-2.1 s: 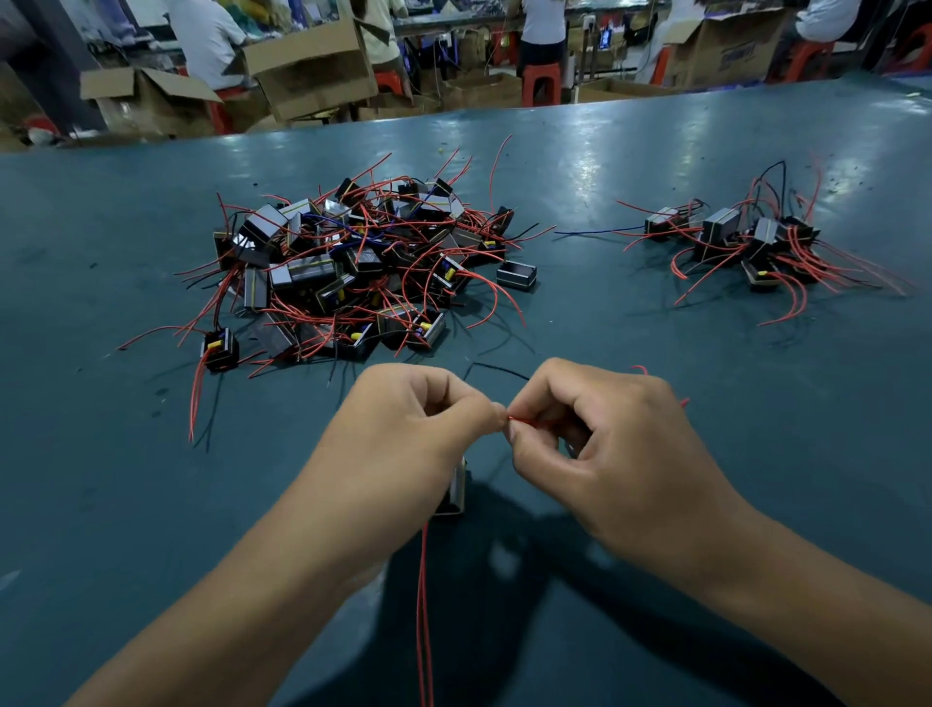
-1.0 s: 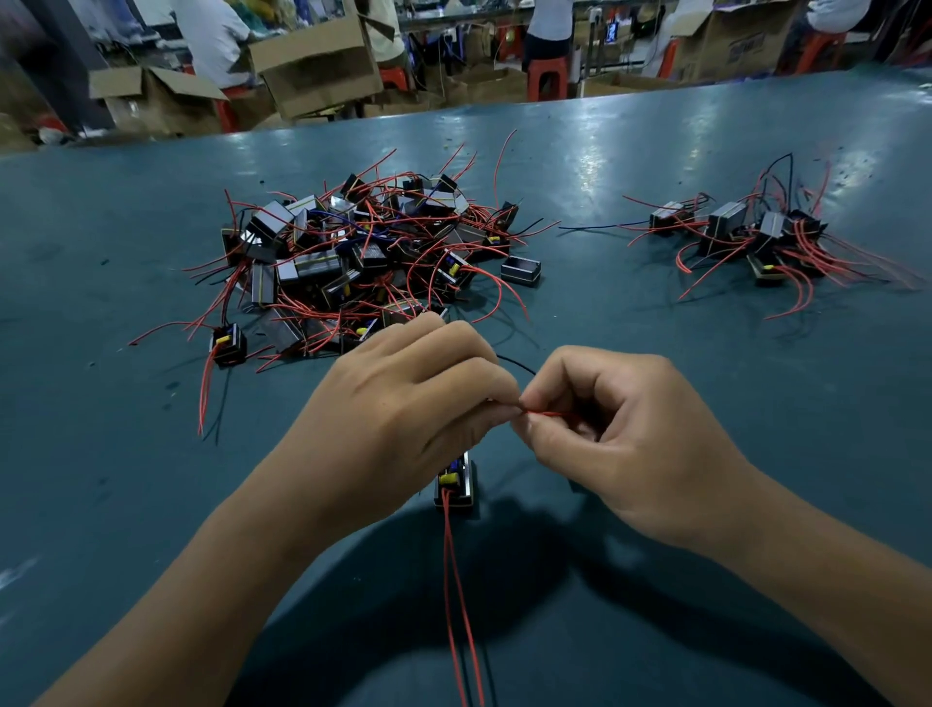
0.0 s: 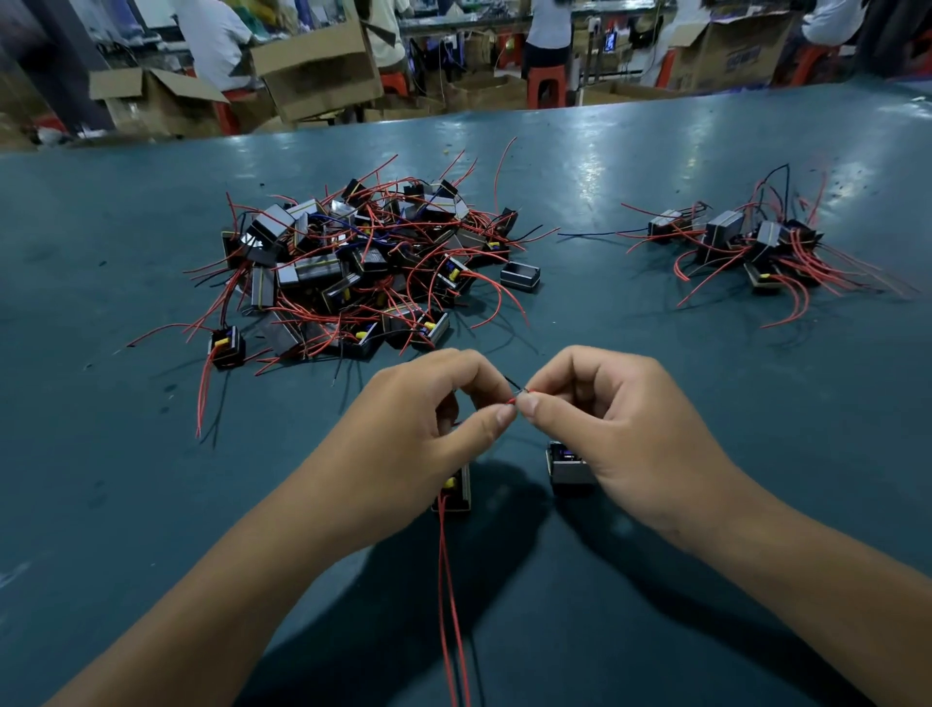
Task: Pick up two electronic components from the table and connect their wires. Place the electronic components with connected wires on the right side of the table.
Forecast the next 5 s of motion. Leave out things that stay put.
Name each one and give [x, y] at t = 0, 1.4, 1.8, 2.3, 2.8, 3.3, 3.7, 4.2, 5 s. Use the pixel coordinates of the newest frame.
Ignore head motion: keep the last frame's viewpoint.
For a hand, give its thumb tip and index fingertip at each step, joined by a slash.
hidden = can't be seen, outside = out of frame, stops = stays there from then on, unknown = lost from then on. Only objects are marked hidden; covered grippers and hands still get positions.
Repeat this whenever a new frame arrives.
black electronic component with red and black wires: [456, 488] [445, 498] [485, 452] [507, 442] [540, 450] hidden hidden hidden hidden
black electronic component with red and black wires: [569, 466] [571, 474] [541, 453] [549, 448] [565, 443] hidden hidden hidden hidden
left hand: [514, 411]/[511, 417] [483, 464]/[414, 442] [508, 449]/[474, 439] [506, 452]/[487, 431] [509, 434]/[509, 431] [495, 400]/[498, 404] [485, 392]/[485, 392] [441, 373]/[438, 380] [238, 346]/[214, 338]
right hand: [514, 398]/[529, 411] [541, 448]/[540, 394] [511, 449]/[542, 425] [508, 457]/[527, 411] [517, 455]/[548, 434] [723, 193]/[781, 197] [703, 199]/[747, 192] [421, 292]/[438, 294] [467, 267]/[456, 277]

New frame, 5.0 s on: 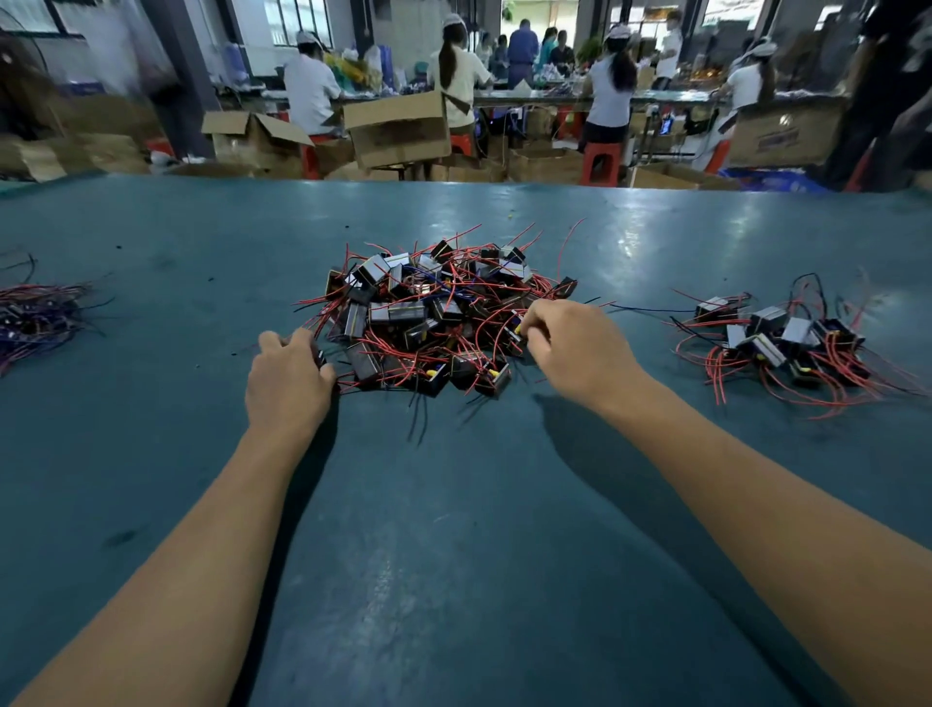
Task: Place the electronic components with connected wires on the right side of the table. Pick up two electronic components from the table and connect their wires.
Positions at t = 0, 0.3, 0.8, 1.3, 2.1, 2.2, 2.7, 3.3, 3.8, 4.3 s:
black electronic component with red and black wires: [319, 360] [307, 345] [412, 278] [491, 484] stops
black electronic component with red and black wires: [466, 370] [465, 370] [479, 325] [497, 268] [641, 466] [640, 467] [640, 470] [659, 497] [662, 496] [670, 480]
left hand: [326, 366]/[307, 356] [308, 346]/[285, 331] [414, 298]/[400, 250] [491, 500]/[500, 466] [499, 422]/[493, 433] [496, 411]/[487, 425] [501, 397]/[495, 408] [504, 399]/[497, 410] [529, 420]/[523, 432] [532, 420]/[529, 425]
right hand: [537, 327]/[524, 334] [464, 345]/[456, 337] [468, 353]/[455, 346] [495, 272]/[503, 260] [623, 491]/[638, 462] [639, 454]/[651, 444] [654, 432]/[652, 448] [655, 477]/[622, 399] [635, 511]/[661, 463] [679, 438]/[659, 425]

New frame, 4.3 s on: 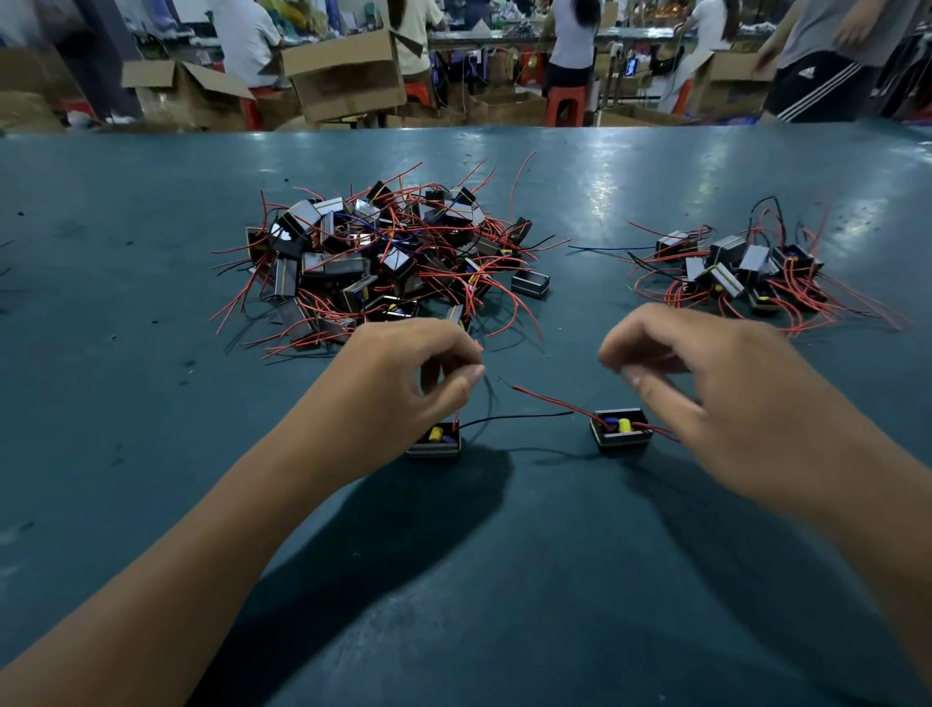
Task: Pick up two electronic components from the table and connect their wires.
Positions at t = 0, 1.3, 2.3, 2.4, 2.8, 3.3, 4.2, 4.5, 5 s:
black electronic component with red and black wires: [620, 429] [620, 429] [620, 429] [620, 429] [620, 429] [620, 429] [620, 429] [627, 404] [628, 396]
left hand: [472, 366]/[469, 372] [459, 406]/[471, 401] [436, 401]/[442, 408] [436, 400]/[442, 407] [443, 418]/[448, 405] [453, 430]/[444, 412] [455, 430]/[466, 427] [453, 428]/[478, 417] [473, 412]/[469, 397]
right hand: [629, 373]/[606, 360] [529, 437]/[508, 394] [577, 391]/[542, 380] [605, 356]/[574, 351] [483, 437]/[456, 370] [509, 432]/[477, 388] [631, 377]/[619, 367] [593, 412]/[609, 402] [598, 410]/[612, 398]

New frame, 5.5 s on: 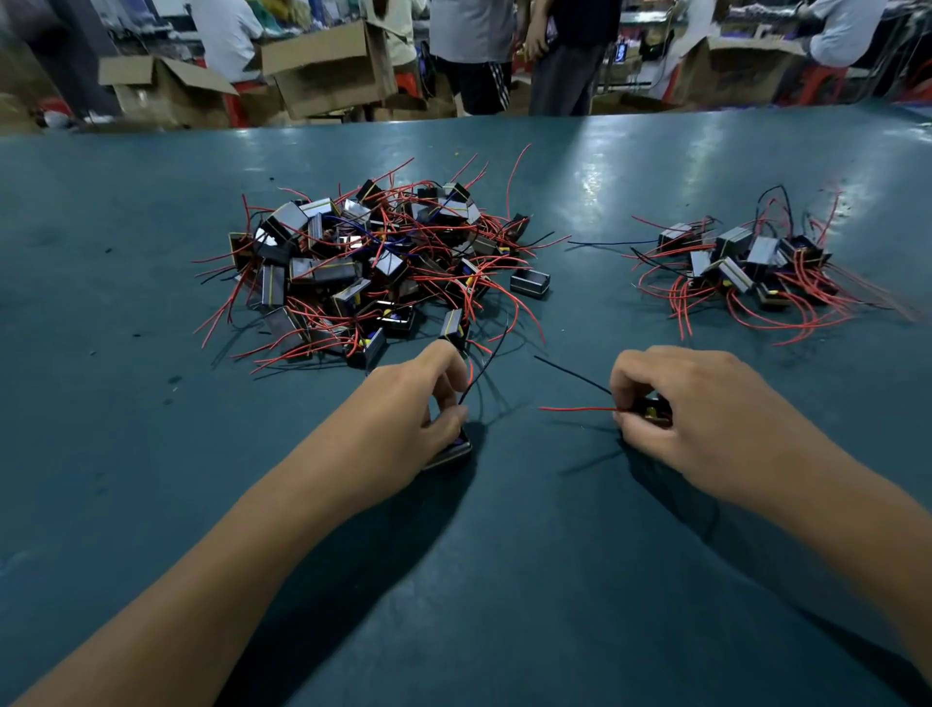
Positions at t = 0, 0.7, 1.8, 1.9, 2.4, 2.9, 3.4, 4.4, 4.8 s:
black electronic component with red and black wires: [449, 449] [446, 445] [475, 447] [465, 459] [436, 488] [440, 491] [448, 492] [457, 490] [462, 492]
black electronic component with red and black wires: [650, 410] [637, 414] [612, 405] [611, 405] [619, 405] hidden hidden hidden hidden
left hand: [467, 409]/[463, 398] [450, 394]/[472, 383] [495, 400]/[487, 412] [511, 392]/[483, 416] [505, 381]/[502, 403] [503, 387]/[521, 391] [521, 392]/[524, 398] [533, 396]/[520, 393] [532, 398]/[525, 399]
right hand: [613, 416]/[628, 411] [601, 413]/[617, 416] [577, 395]/[567, 386] [585, 393]/[572, 385] [572, 390]/[574, 404] [565, 377]/[549, 375] [557, 384]/[545, 381] [539, 386]/[537, 399] [539, 386]/[540, 406]

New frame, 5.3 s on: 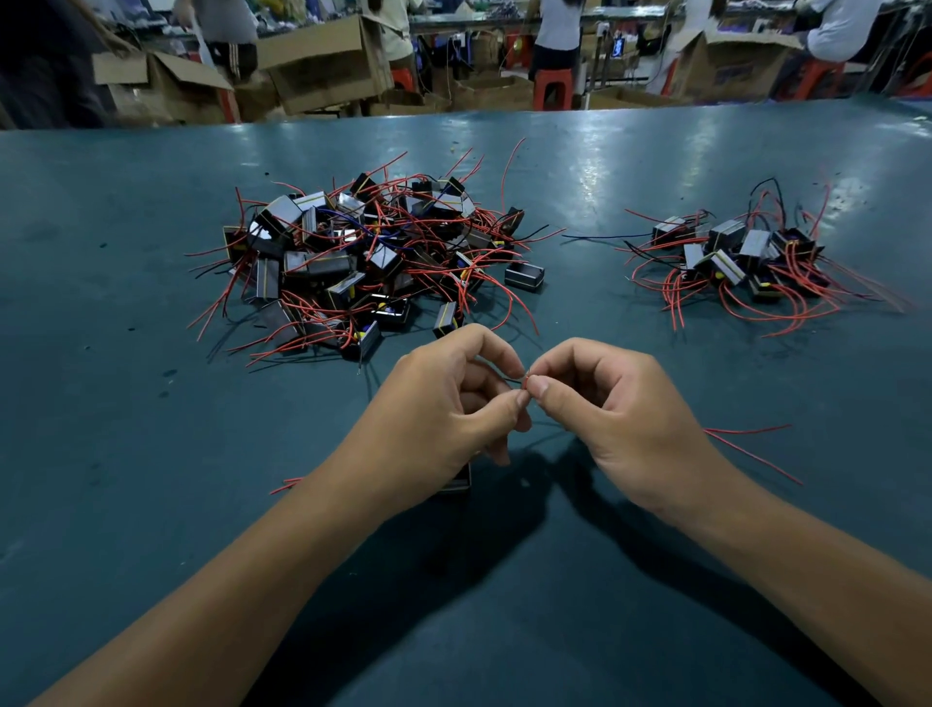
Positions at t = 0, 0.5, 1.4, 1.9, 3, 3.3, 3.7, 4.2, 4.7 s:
left hand: [522, 396]/[513, 381] [506, 376]/[512, 358] [517, 383]/[508, 402] [515, 386]/[510, 376] [511, 394]/[508, 376] [521, 392]/[506, 389] [521, 383]/[506, 401] [479, 364]/[479, 381] [477, 387]/[474, 370]
right hand: [527, 380]/[525, 396] [525, 395]/[528, 406] [526, 393]/[532, 406] [524, 403]/[529, 417] [530, 407]/[533, 421] [529, 410]/[531, 423] [529, 402]/[532, 412] [550, 367]/[542, 392] [541, 400]/[552, 354]

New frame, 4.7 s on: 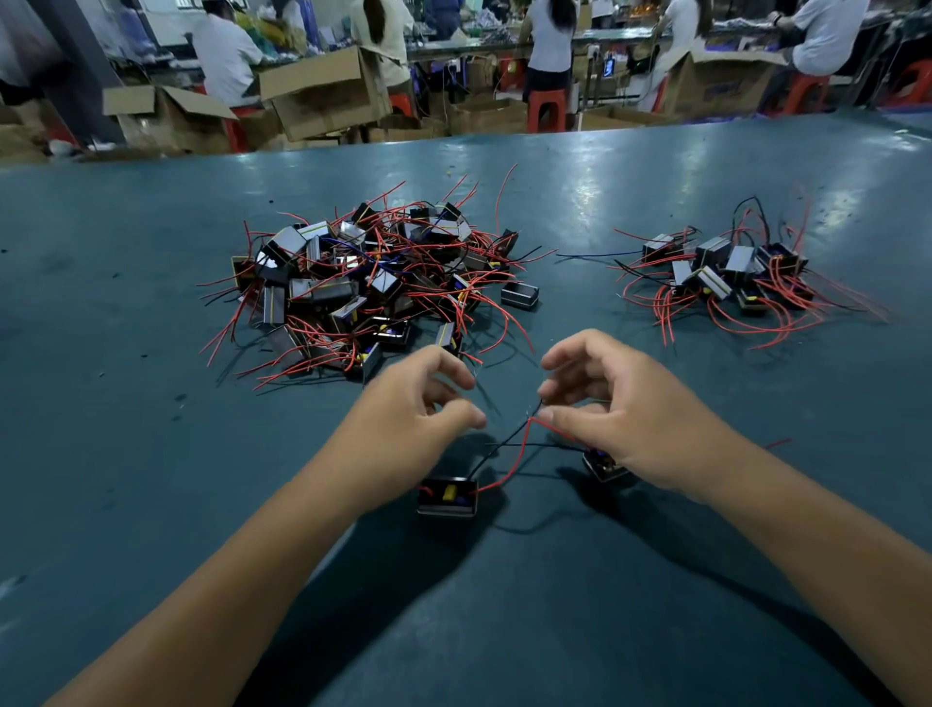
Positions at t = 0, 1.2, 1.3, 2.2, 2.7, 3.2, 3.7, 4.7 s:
black electronic component with red and black wires: [447, 496] [458, 506] [456, 500] [453, 497] [456, 485] [454, 475] [455, 492] [462, 498]
black electronic component with red and black wires: [606, 464] [613, 467] [609, 467] [605, 473] [605, 479] [601, 476] [598, 472] [595, 481]
left hand: [476, 405]/[473, 389] [534, 432]/[523, 372] [530, 407]/[518, 387] [510, 393]/[507, 425] [514, 392]/[507, 394] [500, 386]/[500, 411] [503, 383]/[526, 422] [522, 397]/[516, 417]
right hand: [537, 416]/[546, 372] [544, 390]/[543, 400] [543, 386]/[543, 390] [539, 380]/[542, 393] [528, 402]/[536, 418] [530, 410]/[537, 424] [533, 391]/[536, 393] [529, 396]/[529, 401]

